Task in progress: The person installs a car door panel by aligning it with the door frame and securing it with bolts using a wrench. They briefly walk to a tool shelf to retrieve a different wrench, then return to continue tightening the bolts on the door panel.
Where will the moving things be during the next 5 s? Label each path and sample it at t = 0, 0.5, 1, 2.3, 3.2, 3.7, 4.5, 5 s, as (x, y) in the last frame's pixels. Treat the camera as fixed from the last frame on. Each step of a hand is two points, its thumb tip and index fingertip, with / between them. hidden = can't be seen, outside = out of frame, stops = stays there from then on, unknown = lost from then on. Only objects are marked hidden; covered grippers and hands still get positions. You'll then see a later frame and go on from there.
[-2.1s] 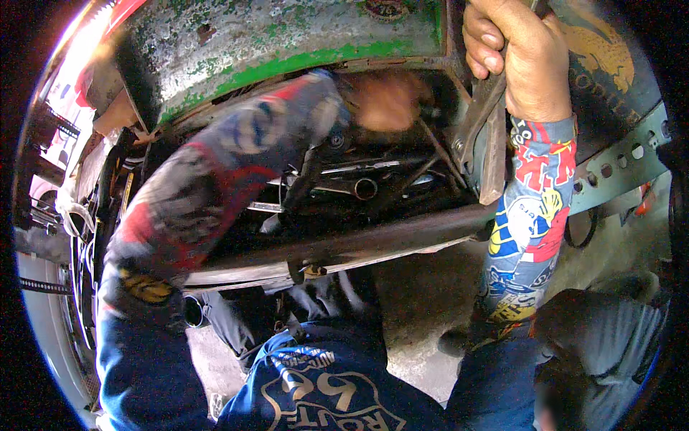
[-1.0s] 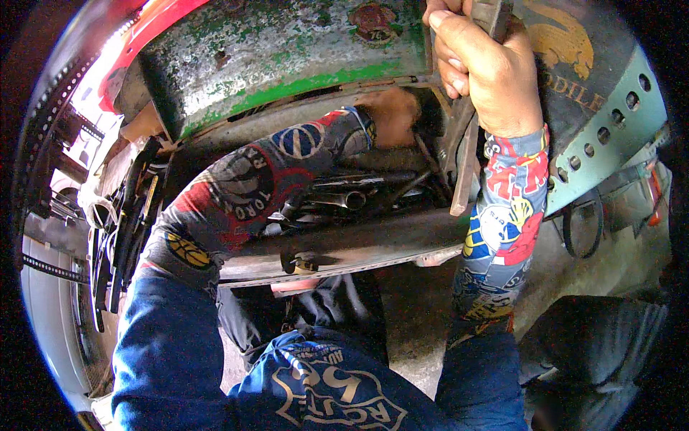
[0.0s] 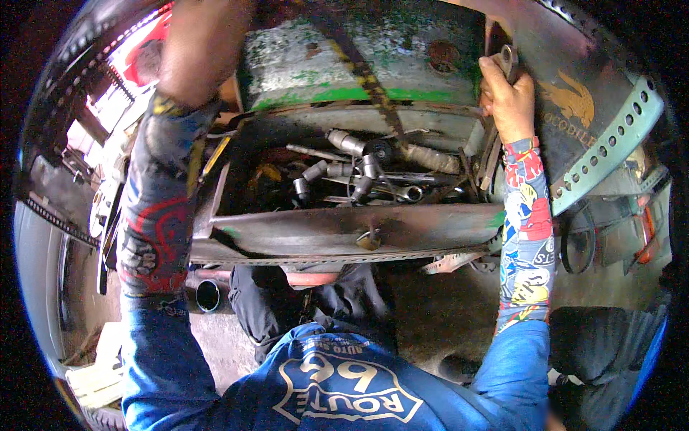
black and yellow hacksaw: (353, 62) (194, 103) (262, 104) (659, 172) hidden hidden hidden hidden
flat steel blade: hidden hidden hidden hidden (444, 163) (396, 195) (380, 188) (380, 188)
left hand: (234, 1)/outside (67, 125)/(79, 102) (111, 151)/(126, 126) (342, 137)/(333, 112) (440, 158)/(437, 151) (396, 164)/(390, 161) (376, 185)/(384, 151) (352, 147)/(347, 135)
right hand: (483, 61)/(483, 68) (311, 152)/(329, 119) (395, 189)/(387, 143) unknown

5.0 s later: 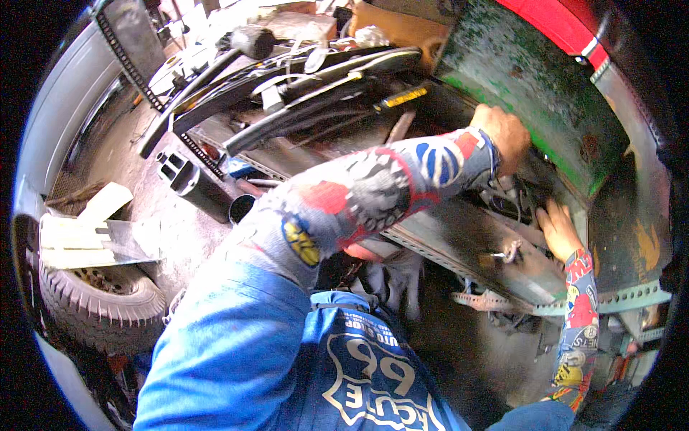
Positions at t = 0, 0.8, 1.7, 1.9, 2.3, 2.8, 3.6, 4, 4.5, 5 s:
bunch of hammer and metal pipes: (296, 116) (296, 116) (296, 116) (296, 116) (269, 105) (300, 108) (304, 124) (323, 123) (467, 92) (502, 164)
clear safety glasses: (310, 61) (310, 61) (310, 61) (310, 61) (310, 61) (310, 44) (253, 32) (257, 39) (257, 45) (443, 84)
left hand: (502, 165)/(500, 152) (356, 39)/(356, 35) (336, 107)/(325, 64) (344, 109)/(327, 78) (348, 114)/(331, 81) (299, 50)/(287, 46) (236, 24)/(255, 35) (222, 30)/(241, 37) (225, 14)/(243, 8) (422, 32)/(442, 55)
right hand: (541, 217)/(544, 205) (561, 218)/(559, 205) (504, 190)/(507, 181) (492, 196)/(497, 191) (481, 161)/(492, 145) (361, 116)/(337, 42) (351, 111)/(335, 86) (360, 107)/(340, 85) (513, 89)/(488, 36) (527, 191)/(532, 157)

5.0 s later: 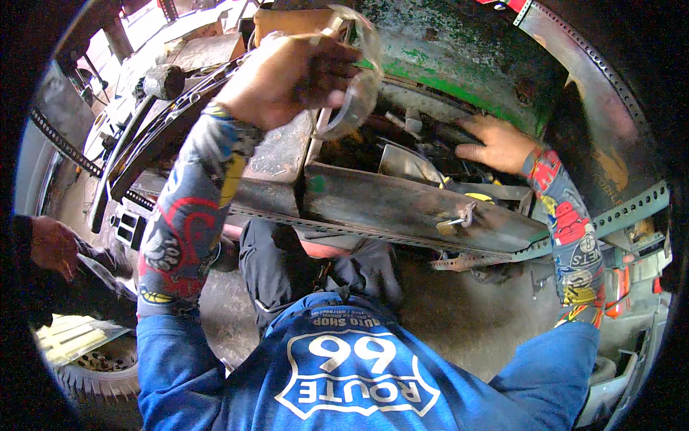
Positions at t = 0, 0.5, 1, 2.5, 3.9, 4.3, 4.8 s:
bunch of hammer and metal pipes: (436, 135) (452, 149) (452, 149) (452, 149) (452, 149) hidden hidden
clear safety glasses: (355, 81) (373, 106) (385, 125) (410, 153) (423, 160) hidden hidden
long metal tray of tools: (188, 108) (188, 108) (199, 93) (484, 100) (477, 123) hidden hidden
metal toolbox lid with green inside: (463, 59) (463, 59) (463, 59) (463, 59) (490, 72) (452, 144) (433, 147)
left hand: (323, 37)/(348, 53) (372, 121)/(363, 116) (222, 115)/(190, 87) (434, 109)/(422, 72) (531, 22)/(520, 16) (487, 262)/(488, 230) (448, 242)/(423, 229)
right hand: (466, 155)/(464, 121) (463, 149)/(459, 124) (492, 149)/(488, 114) (422, 162)/(435, 161) (510, 191)/(513, 181) (554, 283)/(558, 264) (468, 231)/(489, 162)

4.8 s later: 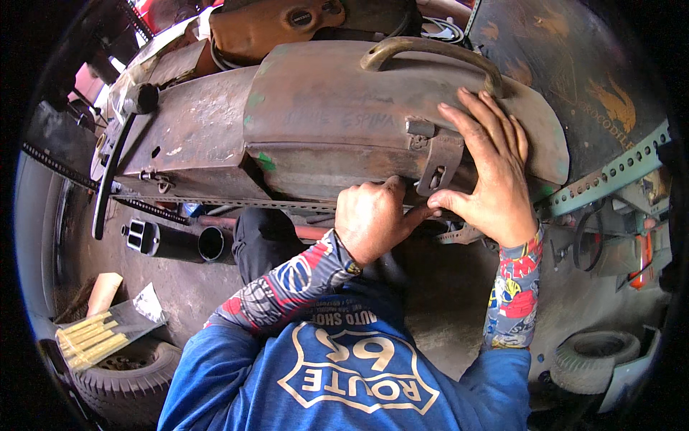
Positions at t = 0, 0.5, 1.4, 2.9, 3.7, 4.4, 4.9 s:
metal toolbox lid with green inside: (404, 108) (399, 114) (405, 107) (427, 114) (399, 92) stops
brass padlock: (417, 193) (417, 196) (445, 282) (397, 204) (447, 166) (447, 166) hidden
slim socket wrench: hidden hidden hidden hidden (297, 313) (237, 320) hidden
left hand: (426, 210)/(396, 199) (421, 213)/(404, 207) (436, 275)/(443, 261) (412, 211)/(406, 202) (288, 321)/(283, 311) (243, 341)/(248, 333) (239, 286)/(231, 282)
right hand: (444, 195)/(447, 108) (448, 201)/(450, 112) (439, 217)/(458, 117) (441, 187)/(457, 126) (489, 55)/(464, 35) (462, 61)/(466, 27) (461, 84)/(474, 48)

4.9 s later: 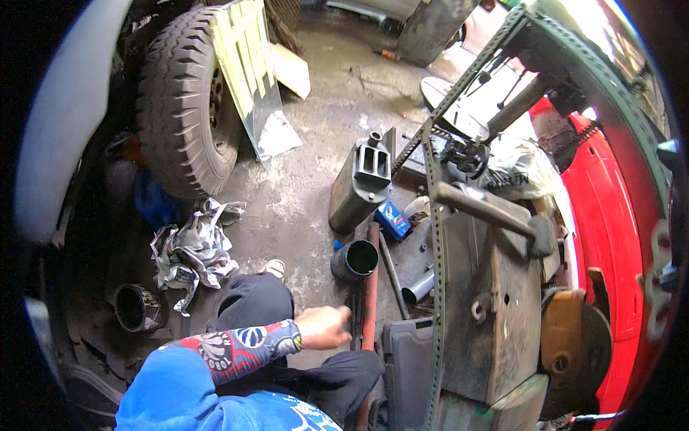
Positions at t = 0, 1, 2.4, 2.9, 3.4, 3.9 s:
left hand: (350, 337)/(346, 318) (234, 256)/(215, 272) (301, 18)/(288, 26) (297, 21)/(291, 26) outside/(340, 1) (336, 1)/(332, 3)
right hand: outside (423, 305)/(423, 277) (407, 32)/(408, 39) (414, 66)/(412, 71) (422, 43)/(423, 52) (466, 38)/(469, 46)

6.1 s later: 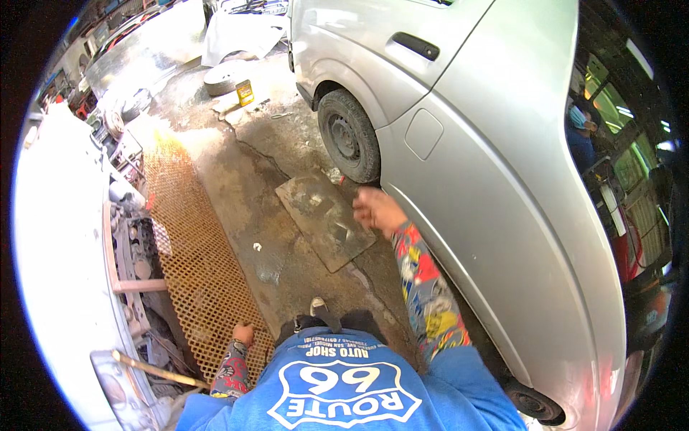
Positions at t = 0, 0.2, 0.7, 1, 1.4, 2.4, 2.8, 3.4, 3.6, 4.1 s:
slim socket wrench: hidden hidden hidden hidden hidden (271, 109) (263, 82) (218, 91) (233, 83) (212, 83)
silver van door: (382, 48) (382, 48) (397, 29) (393, 25) (334, 27) (243, 36) (246, 29) (212, 46) (212, 42) (207, 49)
left hand: (256, 332)/(254, 338) (246, 314)/(247, 319) (272, 274)/(273, 281) (252, 240)/(254, 247) (241, 220)/(244, 229) (266, 115)/(273, 119) (263, 86)/(266, 91) (226, 87)/(220, 95) (239, 77)/(231, 82) (217, 81)/(219, 88)
right hand: (362, 195)/(359, 195) (388, 90)/(380, 98) (412, 52)/(413, 55) (399, 52)/(403, 54) (279, 65)/(296, 62) (293, 83)/(287, 85) (242, 59)/(236, 48) (223, 65)/(214, 61) (220, 63)/(212, 61) (199, 89)/(190, 92)

